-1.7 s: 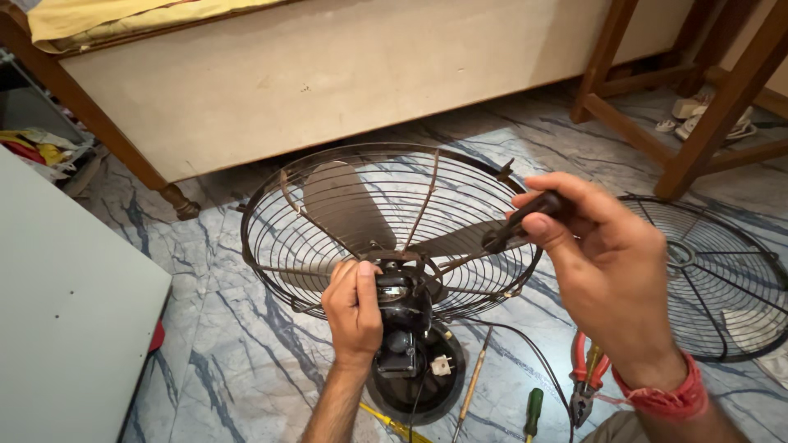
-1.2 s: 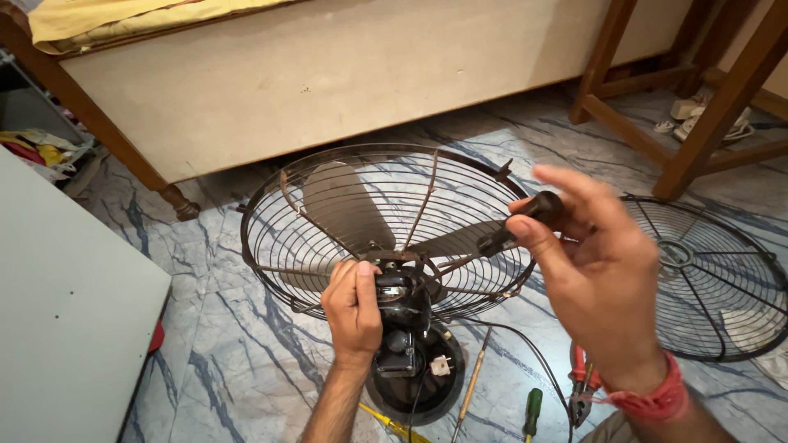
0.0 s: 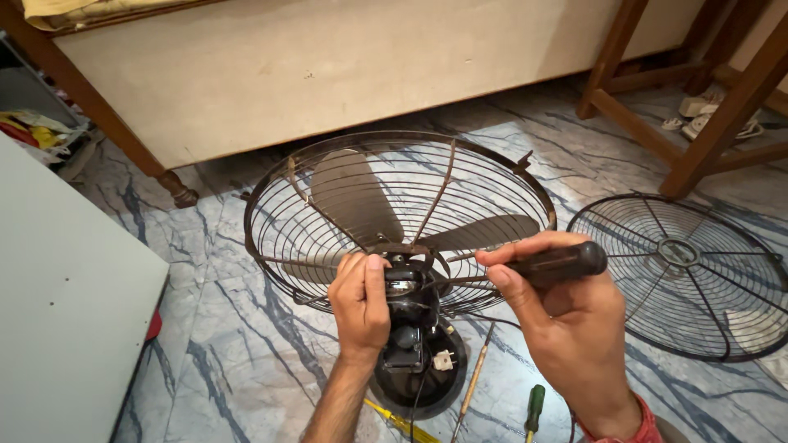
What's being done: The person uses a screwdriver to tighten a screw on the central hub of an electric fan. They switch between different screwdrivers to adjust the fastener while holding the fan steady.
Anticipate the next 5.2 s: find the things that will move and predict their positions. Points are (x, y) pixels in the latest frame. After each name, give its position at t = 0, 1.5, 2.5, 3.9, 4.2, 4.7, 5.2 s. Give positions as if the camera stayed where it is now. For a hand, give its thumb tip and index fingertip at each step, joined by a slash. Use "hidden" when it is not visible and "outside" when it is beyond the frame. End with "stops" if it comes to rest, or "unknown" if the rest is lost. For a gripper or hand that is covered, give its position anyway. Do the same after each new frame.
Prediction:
black-handled screwdriver: (517, 271) (540, 254) (518, 247) (525, 271) (525, 271) (524, 252) (501, 246)
left hand: (374, 259)/(385, 270) (376, 257)/(384, 270) (419, 281)/(411, 264) (389, 251)/(379, 279) stops
right hand: (499, 274)/(520, 247) (533, 245)/(541, 238) (501, 249)/(522, 251) (525, 273)/(531, 277) (526, 284)/(517, 283) (578, 264)/(509, 255) (542, 259)/(481, 247)

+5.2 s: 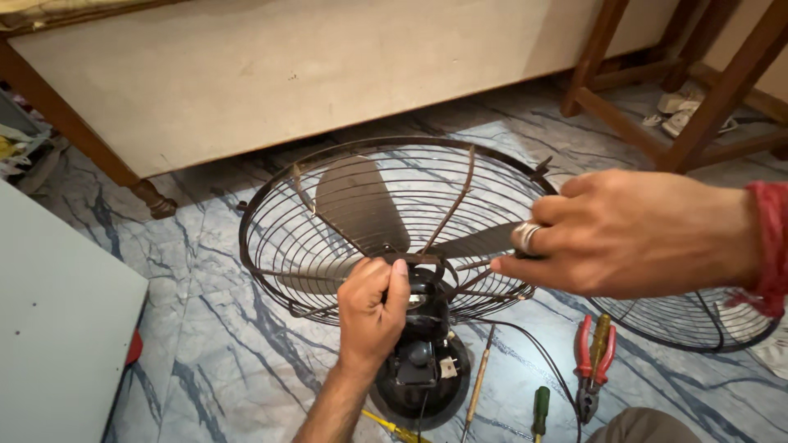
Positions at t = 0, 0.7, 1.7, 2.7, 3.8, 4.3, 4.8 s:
black-handled screwdriver: (520, 253) (491, 270) (516, 250) (524, 254) (534, 249) (528, 249) (521, 249)
left hand: (402, 263)/(390, 294) (464, 298)/(460, 280) (412, 256)/(401, 286) (402, 255)/(395, 282) stops
right hand: (564, 265)/(499, 255) (535, 279)/(508, 254) (601, 140)/(600, 217) (668, 169)/(573, 231) (628, 182)/(568, 209) (590, 172)/(555, 250) (624, 164)/(537, 197)

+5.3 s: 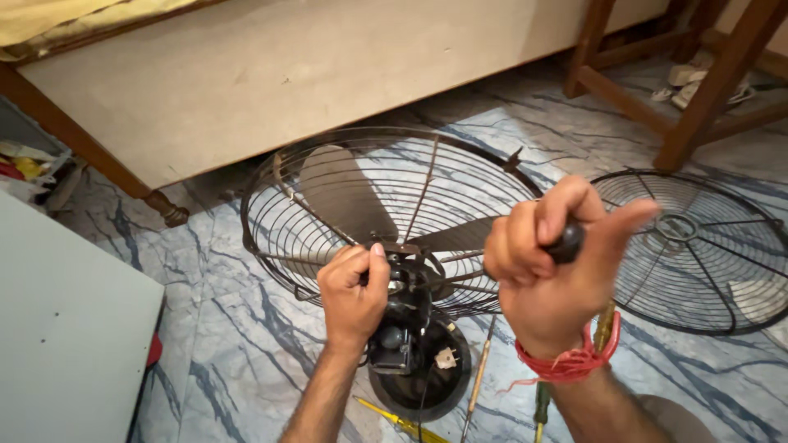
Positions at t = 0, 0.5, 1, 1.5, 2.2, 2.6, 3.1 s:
black-handled screwdriver: (499, 268) (529, 262) (493, 241) (478, 244) (472, 252) (458, 244) (495, 236)
right hand: (659, 208)/(554, 244) (610, 211)/(588, 199) (575, 195)/(554, 188) (554, 198)/(535, 191) (542, 164)/(500, 142) (544, 183)/(490, 184) (587, 178)/(545, 185)

